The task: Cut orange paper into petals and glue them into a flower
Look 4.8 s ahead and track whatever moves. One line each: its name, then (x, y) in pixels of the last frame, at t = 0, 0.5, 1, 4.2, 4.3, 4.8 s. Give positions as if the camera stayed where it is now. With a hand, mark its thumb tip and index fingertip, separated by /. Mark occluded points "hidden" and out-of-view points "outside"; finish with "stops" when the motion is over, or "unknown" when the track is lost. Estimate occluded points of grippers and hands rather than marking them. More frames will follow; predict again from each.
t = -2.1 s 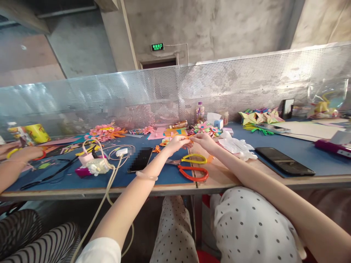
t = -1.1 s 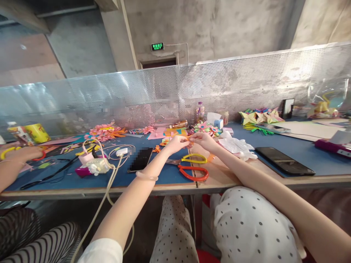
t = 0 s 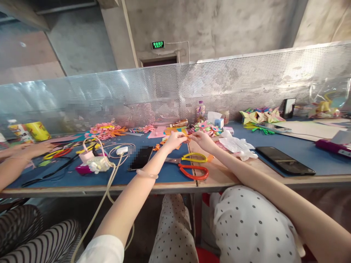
yellow hot glue gun: (89, 149) (89, 149) (89, 149) (94, 134) (98, 123) (150, 108)
left hand: (187, 138)/(188, 140) (169, 146)/(168, 147) (176, 150)/(179, 148) (95, 132)/(86, 136) (96, 126)/(87, 128) (148, 113)/(145, 116)
right hand: (191, 136)/(191, 138) (197, 132)/(197, 130) (196, 134)/(195, 132) (184, 149)/(178, 149) (182, 150)/(176, 150) (162, 125)/(160, 126)

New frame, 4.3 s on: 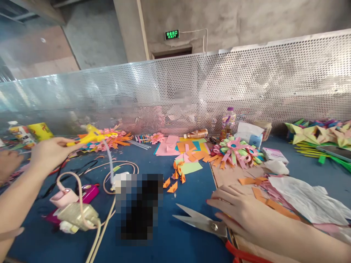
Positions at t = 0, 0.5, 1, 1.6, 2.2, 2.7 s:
yellow hot glue gun: (93, 136) (164, 128) (200, 145) (190, 155) (192, 154) (200, 171)
folded orange paper petal: (167, 183) (167, 183) (167, 183) (167, 183) (169, 179) (172, 176)
left hand: (86, 144)/(75, 146) (159, 138)/(154, 140) (177, 157)/(178, 161) (172, 166)/(173, 164) (169, 181)/(168, 183) (175, 173)/(172, 170)
right hand: (219, 213)/(205, 207) (184, 163)/(177, 155) (189, 146)/(187, 146) (186, 156)/(181, 166) (186, 159)/(185, 169) (192, 177)/(192, 179)

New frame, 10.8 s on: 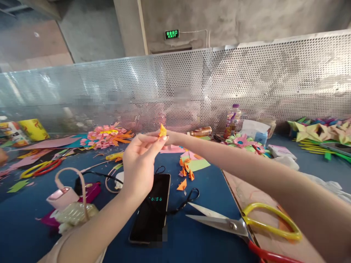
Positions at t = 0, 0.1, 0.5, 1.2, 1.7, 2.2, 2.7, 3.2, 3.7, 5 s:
folded orange paper petal: (163, 131) (165, 137) (184, 160) (193, 174) (196, 178) (198, 180) (197, 180) (197, 181) (200, 183) hidden
folded orange paper petal: hidden hidden hidden (202, 155) (203, 177) (203, 178) (203, 179) (202, 180) (208, 185) hidden
left hand: (164, 139)/(157, 141) (167, 144)/(160, 145) (186, 162)/(179, 165) (194, 176)/(187, 178) (198, 180)/(192, 180) (201, 183)/(194, 183) (200, 182)/(194, 183) (201, 183)/(195, 184) (202, 185)/(196, 186) unknown

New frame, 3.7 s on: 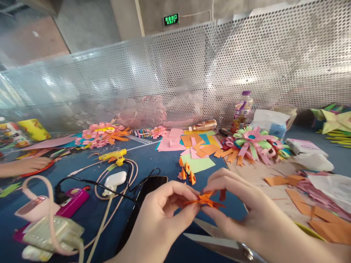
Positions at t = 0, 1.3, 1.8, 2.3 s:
folded orange paper petal: (201, 199) hidden hidden (205, 231)
folded orange paper petal: (211, 202) hidden hidden (226, 235)

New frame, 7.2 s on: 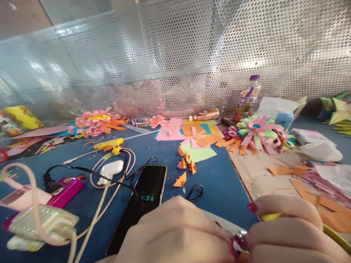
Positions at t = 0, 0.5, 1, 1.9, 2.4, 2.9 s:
yellow hot glue gun: (110, 145) (110, 145) (110, 145) (110, 145) (110, 145) (113, 120)
folded orange paper petal: hidden hidden (201, 229) (196, 204) (148, 145) (139, 146)
folded orange paper petal: hidden hidden (232, 236) (218, 206) (143, 170) (135, 173)

